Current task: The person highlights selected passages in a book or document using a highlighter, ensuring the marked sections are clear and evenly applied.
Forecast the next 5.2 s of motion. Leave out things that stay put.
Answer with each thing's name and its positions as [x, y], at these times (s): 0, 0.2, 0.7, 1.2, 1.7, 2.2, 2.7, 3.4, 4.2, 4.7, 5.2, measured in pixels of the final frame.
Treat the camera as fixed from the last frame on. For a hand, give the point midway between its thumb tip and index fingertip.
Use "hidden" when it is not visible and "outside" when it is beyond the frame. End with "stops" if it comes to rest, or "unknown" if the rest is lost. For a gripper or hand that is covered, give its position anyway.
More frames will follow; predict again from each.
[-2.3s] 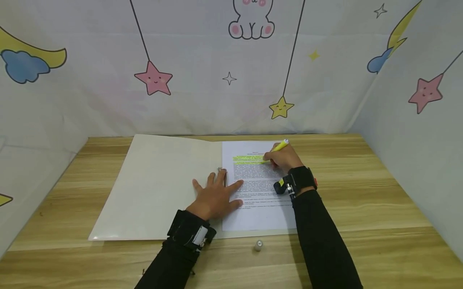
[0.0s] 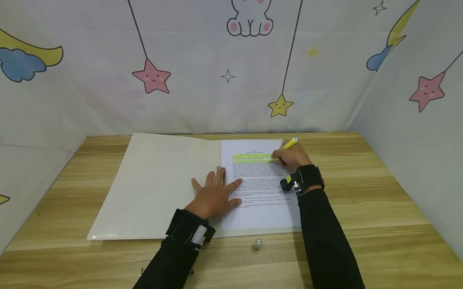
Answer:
yellow highlighter: [287, 145] [289, 146] [291, 146] [294, 146] [295, 146] [297, 146] [306, 145] [250, 149] stops
right hand: [272, 156] [273, 156] [275, 157] [277, 157] [280, 157] [281, 156] [284, 151] [235, 155] [234, 158] [236, 158] [238, 157]

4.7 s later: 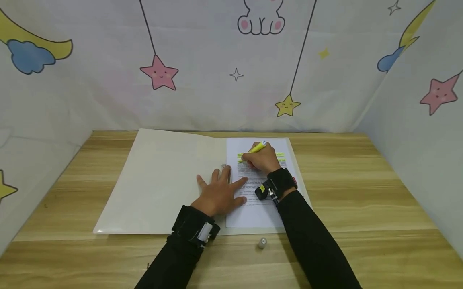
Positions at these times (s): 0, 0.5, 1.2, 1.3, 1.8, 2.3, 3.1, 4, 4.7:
yellow highlighter: [254, 150] [256, 149] [258, 149] [259, 148] [260, 149] [262, 149] [266, 148] [268, 148] [271, 147]
right hand: [242, 157] [245, 157] [247, 156] [248, 157] [250, 157] [251, 156] [254, 157] [258, 156] [261, 157]

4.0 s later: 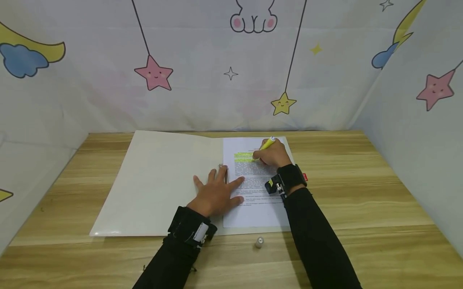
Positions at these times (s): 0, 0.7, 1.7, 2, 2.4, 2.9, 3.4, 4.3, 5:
yellow highlighter: [264, 147] [268, 146] [271, 145] [273, 145] [274, 144] [276, 144] [280, 144] [284, 144] [289, 144]
right hand: [254, 156] [257, 156] [261, 156] [262, 155] [263, 155] [265, 155] [268, 155] [272, 155] [275, 155]

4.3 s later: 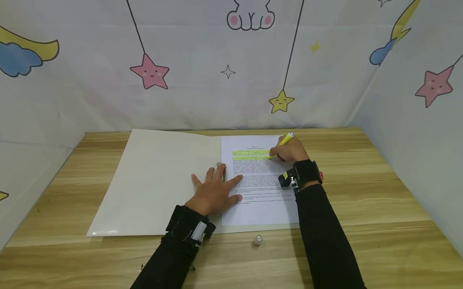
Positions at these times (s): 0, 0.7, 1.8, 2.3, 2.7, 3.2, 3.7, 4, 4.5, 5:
yellow highlighter: [283, 142] [287, 143] [292, 143] [294, 143] [300, 143] [263, 142] [249, 150] stops
right hand: [271, 153] [274, 153] [280, 153] [282, 153] [284, 150] [247, 149] [233, 156] [234, 156] stops

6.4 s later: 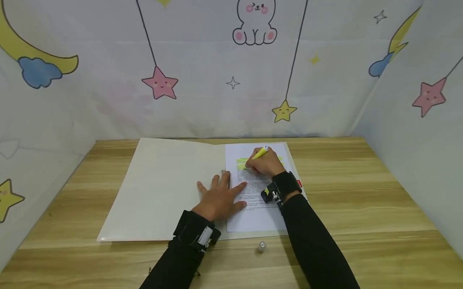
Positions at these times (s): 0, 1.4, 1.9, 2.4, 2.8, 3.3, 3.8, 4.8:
yellow highlighter: [256, 157] [261, 156] [264, 154] [268, 154] [269, 154] [271, 153] [274, 154] [277, 153]
right hand: [244, 164] [250, 164] [252, 164] [256, 163] [257, 163] [259, 163] [261, 164] [265, 164]

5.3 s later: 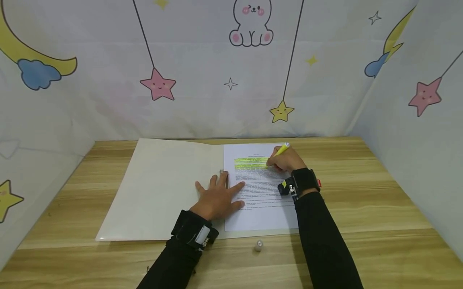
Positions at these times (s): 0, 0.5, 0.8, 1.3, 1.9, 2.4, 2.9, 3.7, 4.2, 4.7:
yellow highlighter: [279, 153] [281, 153] [283, 152] [284, 152] [288, 152] [292, 152] [293, 152] [294, 147] [248, 158] [249, 158]
right hand: [266, 163] [269, 163] [270, 163] [272, 163] [276, 162] [278, 162] [281, 161] [273, 156] [235, 163] [236, 164]

